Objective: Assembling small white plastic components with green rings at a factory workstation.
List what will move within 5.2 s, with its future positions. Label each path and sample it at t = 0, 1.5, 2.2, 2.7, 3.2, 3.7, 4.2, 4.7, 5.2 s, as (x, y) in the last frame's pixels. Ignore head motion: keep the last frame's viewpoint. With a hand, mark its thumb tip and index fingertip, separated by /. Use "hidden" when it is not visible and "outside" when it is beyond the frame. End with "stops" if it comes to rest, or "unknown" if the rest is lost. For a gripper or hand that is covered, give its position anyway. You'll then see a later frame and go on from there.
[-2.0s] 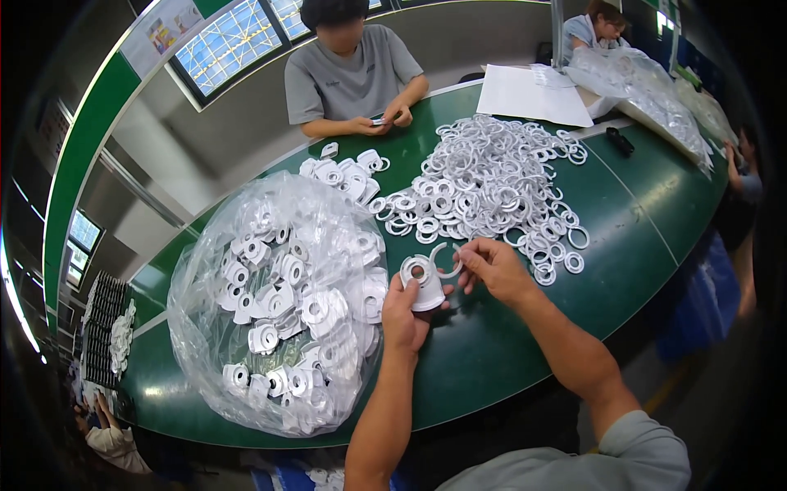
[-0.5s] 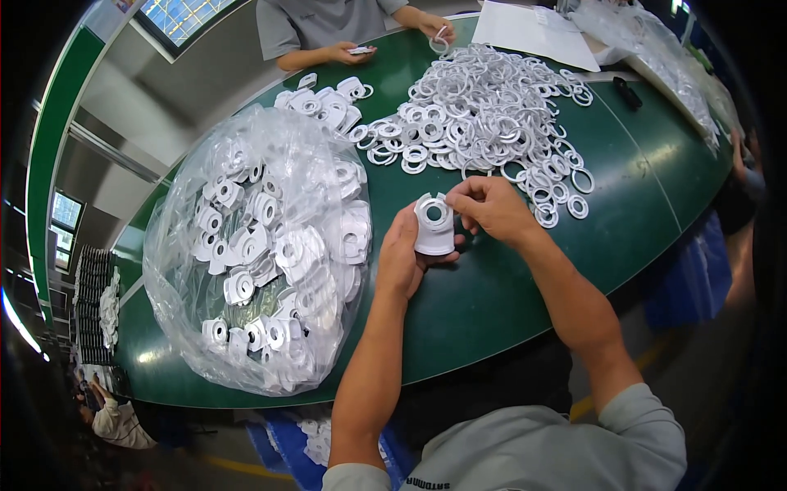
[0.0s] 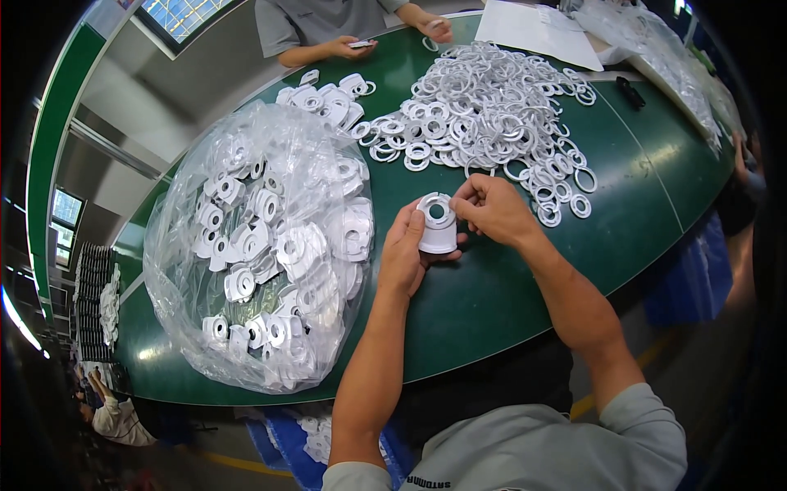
white plastic base plate with round hole: (437, 225) (442, 228) (432, 235) (432, 229) (421, 231) (428, 233) (320, 442) hidden hidden
white plastic split ring: (437, 210) (447, 214) (440, 225) (440, 217) (428, 222) (439, 240) hidden hidden hidden
white plastic base plate with round hole: hidden hidden hidden hidden hidden hidden hidden (182, 299) (407, 208)
left hand: (416, 209)/(434, 198) (437, 220)/(441, 199) (425, 222)/(429, 212) (435, 219)/(430, 200) (421, 222)/(418, 210) (426, 220)/(424, 220) (246, 369)/(239, 355) (186, 308)/(186, 307) (390, 203)/(388, 196)
right hand: (454, 202)/(460, 204) (445, 237)/(459, 221) (456, 220)/(453, 224) (459, 216)/(461, 213) (446, 219)/(425, 203) (437, 207)/(448, 215) (473, 163)/(472, 184) (501, 134)/(497, 154) (508, 199)/(512, 189)

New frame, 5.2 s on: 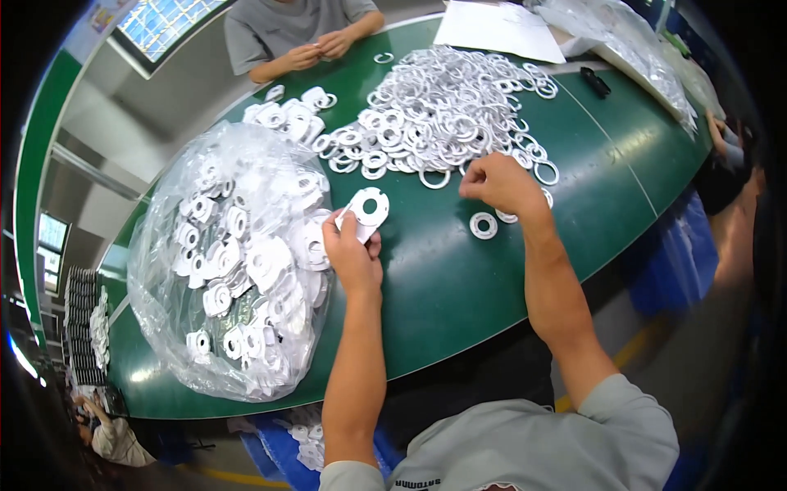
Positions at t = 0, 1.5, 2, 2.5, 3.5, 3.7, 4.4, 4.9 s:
white plastic base plate with round hole: (364, 215) (397, 213) (370, 211) (396, 217) (400, 220) (406, 223) (404, 218) (402, 226)
white plastic washer ring: (483, 226) (393, 200) (362, 201) (394, 204) (398, 207) (405, 210) (404, 205) (403, 215)
white plastic split ring: (434, 176) hidden hidden (418, 214) (406, 205) (410, 209) (408, 204) (406, 215)
left hand: (347, 212)/(346, 205) (387, 207)/(393, 200) (360, 206)/(363, 197) (387, 210)/(395, 201) (372, 202)/(394, 192) (377, 202)/(398, 193) (398, 215)/(400, 196) (387, 213)/(393, 195)
right hand: (465, 198)/(469, 188) (419, 177)/(419, 169) (435, 174)/(443, 173) (420, 199)/(424, 206) (421, 194)/(423, 199) (424, 198)/(428, 204) (406, 216)/(415, 198) (419, 207)/(416, 214)

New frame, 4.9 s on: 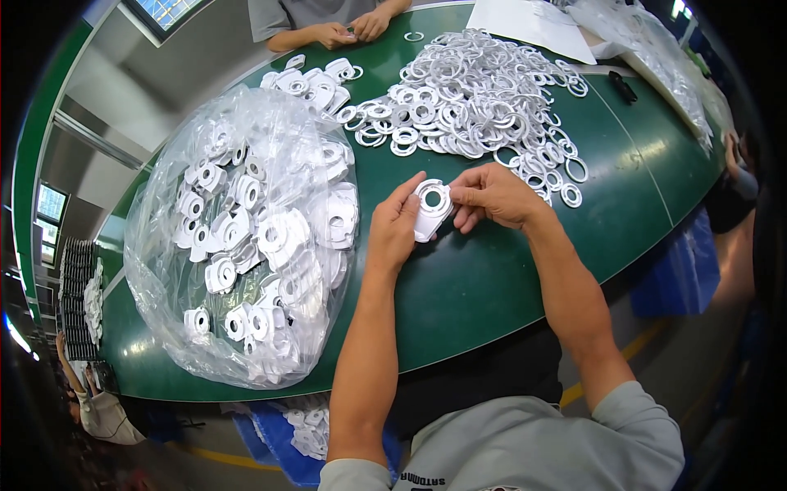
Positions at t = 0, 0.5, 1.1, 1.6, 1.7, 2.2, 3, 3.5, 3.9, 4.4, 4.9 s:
white plastic base plate with round hole: (430, 209) (423, 207) (409, 206) (415, 209) (410, 205) (407, 201) (421, 213) (391, 312) hidden hidden hidden
white plastic washer ring: (433, 198) (429, 199) (416, 199) (425, 203) (422, 199) (415, 194) hidden hidden hidden hidden hidden
white plastic split ring: (434, 198) (431, 199) (418, 199) (426, 203) (423, 199) (417, 194) (434, 219) (398, 315) hidden hidden hidden
white plastic base plate with round hole: hidden hidden hidden hidden hidden hidden hidden hidden hidden (275, 242) (411, 205)
left hand: (415, 194)/(422, 176) (420, 201)/(417, 178) (420, 215)/(410, 187) (421, 219)/(415, 189) (424, 217)/(413, 182) (418, 209)/(407, 186) (424, 205)/(421, 202) (385, 306)/(382, 292) (265, 334)/(257, 302) (283, 248)/(254, 217) (409, 201)/(389, 182)
right hand: (452, 190)/(446, 198) (444, 204)/(442, 205) (440, 207)/(431, 182) (445, 205)/(444, 197) (442, 204)/(440, 195) (436, 207)/(423, 184) (438, 194)/(445, 198) (453, 171)/(449, 189) (448, 160)/(454, 183) (516, 116)/(508, 138) (530, 158)/(537, 151)

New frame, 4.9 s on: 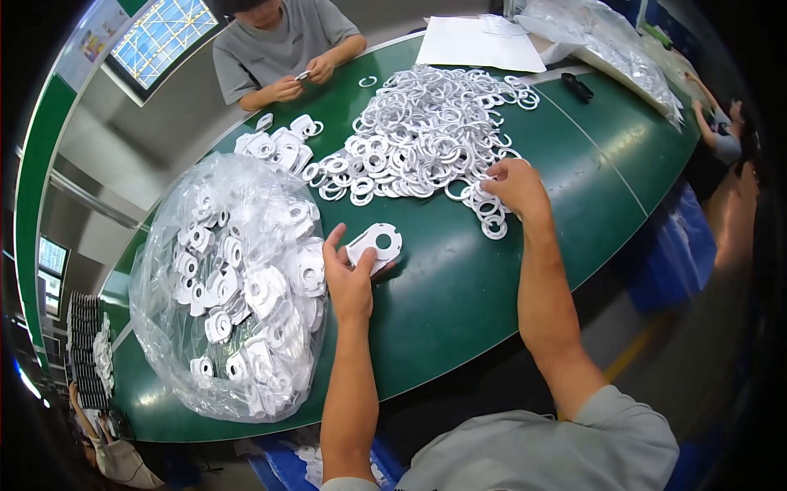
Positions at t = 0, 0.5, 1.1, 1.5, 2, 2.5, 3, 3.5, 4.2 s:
white plastic base plate with round hole: (375, 248) (373, 239) (371, 239) (378, 241) (364, 229) (388, 212) (381, 237) (394, 228) (328, 243)
white plastic washer ring: hidden hidden hidden (379, 214) (359, 218) (388, 206) (369, 229) (390, 219) (320, 236)
left hand: (372, 245)/(354, 229) (373, 244)/(361, 237) (369, 241)/(357, 231) (375, 243)/(368, 227) (350, 231)/(348, 213) (398, 236)/(373, 208) (384, 233)/(372, 220) (391, 230)/(381, 221) (327, 238)/(327, 229)
right hand: (486, 183)/(493, 175) (448, 175)/(449, 173) (409, 177)/(414, 176) (393, 210)/(392, 206) (409, 195)/(399, 189) (400, 201)/(388, 197) (399, 217)/(386, 215) (400, 210)/(401, 207) (410, 176)/(411, 177)

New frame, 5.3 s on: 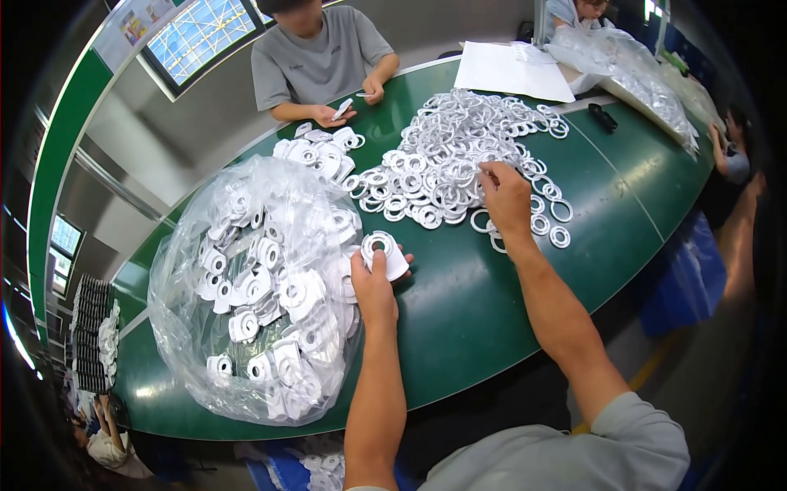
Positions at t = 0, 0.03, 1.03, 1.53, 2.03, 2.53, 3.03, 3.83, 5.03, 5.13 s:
white plastic base plate with round hole: (384, 255) (383, 255) (398, 251) (394, 252) (391, 251) (391, 253) (410, 254) (411, 254) (414, 254) (423, 250)
white plastic washer ring: (379, 247) (378, 246) (393, 240) (390, 241) (386, 241) (386, 242) (407, 241) (409, 243) (412, 242) (421, 238)
white plastic split ring: hidden hidden (555, 190) (496, 223) (426, 259) (430, 259) (419, 233) (409, 242) (411, 241) (421, 237)
left hand: (379, 249)/(379, 241) (379, 249)/(380, 242) (394, 245)/(393, 237) (391, 245)/(386, 236) (386, 245)/(383, 237) (386, 246)/(383, 237) (382, 241)/(402, 234) (389, 242)/(407, 234) (404, 246)/(408, 237) (412, 247)/(413, 234)
right hand: (484, 176)/(484, 164) (485, 176)/(485, 165) (563, 190)/(565, 189) (437, 228)/(440, 226) (429, 272)/(434, 262) (437, 244)/(441, 240) (436, 219)/(433, 221) (425, 240)/(436, 246) (420, 253)/(438, 245) (426, 248)/(444, 240)

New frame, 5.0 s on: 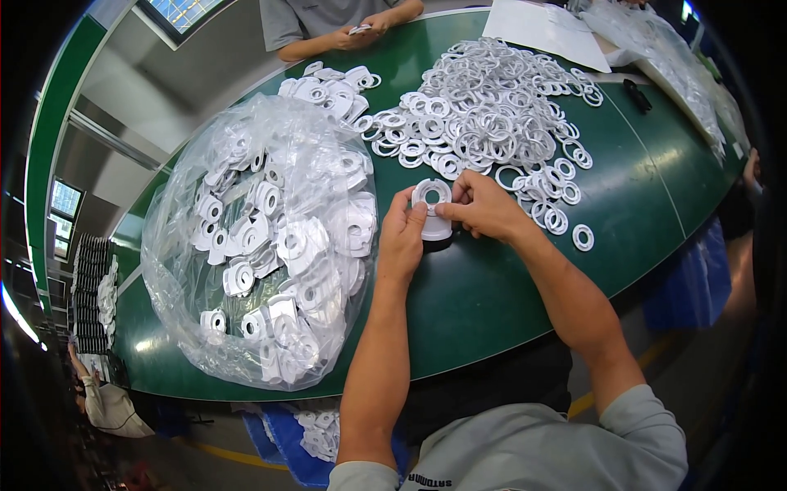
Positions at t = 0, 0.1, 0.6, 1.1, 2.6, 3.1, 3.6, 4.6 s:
white plastic base plate with round hole: (433, 210) (443, 206) (416, 205) (412, 208) hidden hidden (406, 191) (415, 197)
white plastic washer ring: (432, 196) (442, 193) (416, 199) (417, 202) hidden hidden (419, 188) (429, 195)
left hand: (423, 201)/(427, 190) (431, 201)/(433, 188) (410, 210)/(408, 184) (408, 206)/(398, 177) (439, 204)/(439, 198) (495, 224)/(499, 226) (400, 213)/(396, 204) (412, 204)/(407, 200)
right hand: (440, 210)/(460, 203) (448, 205)/(468, 198) (425, 217)/(437, 192) (435, 205)/(431, 212) (375, 204)/(379, 221) (379, 218)/(380, 209) (436, 209)/(439, 196) (446, 207)/(451, 197)

